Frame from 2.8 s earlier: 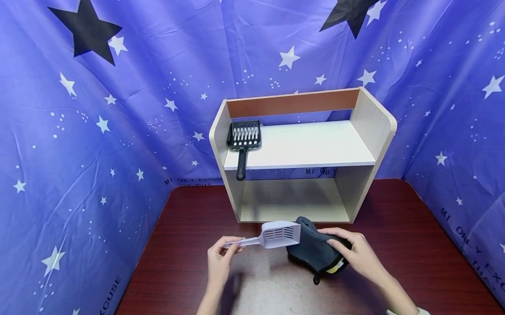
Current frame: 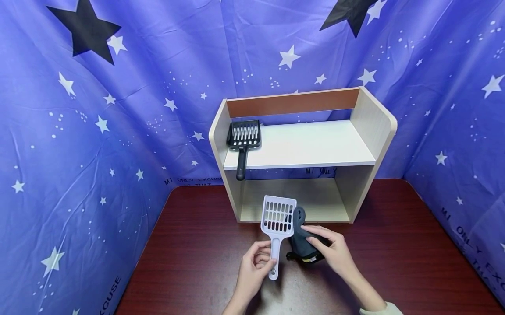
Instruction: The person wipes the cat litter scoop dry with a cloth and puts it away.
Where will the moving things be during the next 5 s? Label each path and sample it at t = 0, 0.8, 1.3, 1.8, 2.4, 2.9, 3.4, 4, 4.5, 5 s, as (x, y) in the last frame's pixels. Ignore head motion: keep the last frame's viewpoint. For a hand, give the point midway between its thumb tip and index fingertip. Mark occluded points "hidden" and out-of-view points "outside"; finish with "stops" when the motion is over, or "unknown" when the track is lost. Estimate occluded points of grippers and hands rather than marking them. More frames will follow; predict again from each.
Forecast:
dark gray and yellow cloth: (305, 240) (299, 245) (298, 250) (301, 254) (309, 242) (315, 231) (314, 228) (311, 238) (305, 246) (303, 250)
right hand: (309, 233) (300, 241) (297, 246) (309, 244) (320, 228) (324, 215) (319, 215) (313, 229) (305, 240) (303, 246)

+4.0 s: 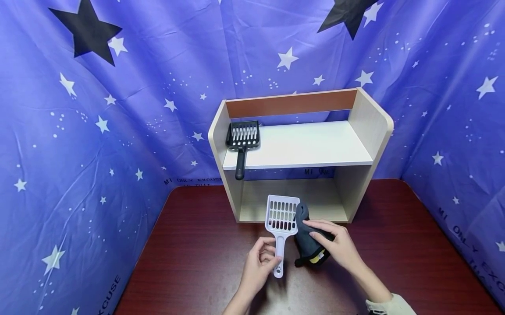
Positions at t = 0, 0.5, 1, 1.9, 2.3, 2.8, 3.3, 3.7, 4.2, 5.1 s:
pale lavender litter scoop: (282, 226) (280, 222) (280, 220) (276, 219) (276, 216) (273, 205) (272, 189) (271, 172) (274, 153) (276, 147)
dark gray and yellow cloth: (309, 237) (304, 245) (301, 249) (309, 256) (313, 254) (316, 254) (317, 254) stops
left hand: (283, 252) (283, 248) (282, 247) (278, 245) (278, 243) (275, 234) (273, 217) (274, 198) (282, 181) (283, 165)
right hand: (311, 228) (304, 239) (301, 245) (319, 243) (322, 242) (325, 241) (326, 242) stops

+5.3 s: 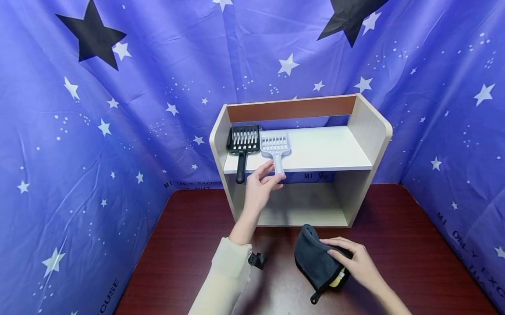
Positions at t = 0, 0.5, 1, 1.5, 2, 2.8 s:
dark gray and yellow cloth: (320, 260) (321, 260) (323, 258) (327, 258) (333, 257) (340, 261)
left hand: (282, 167) (282, 164) (283, 167) (281, 174) (279, 192) (264, 206)
right hand: (330, 247) (330, 246) (333, 244) (342, 244) (357, 245) (365, 257)

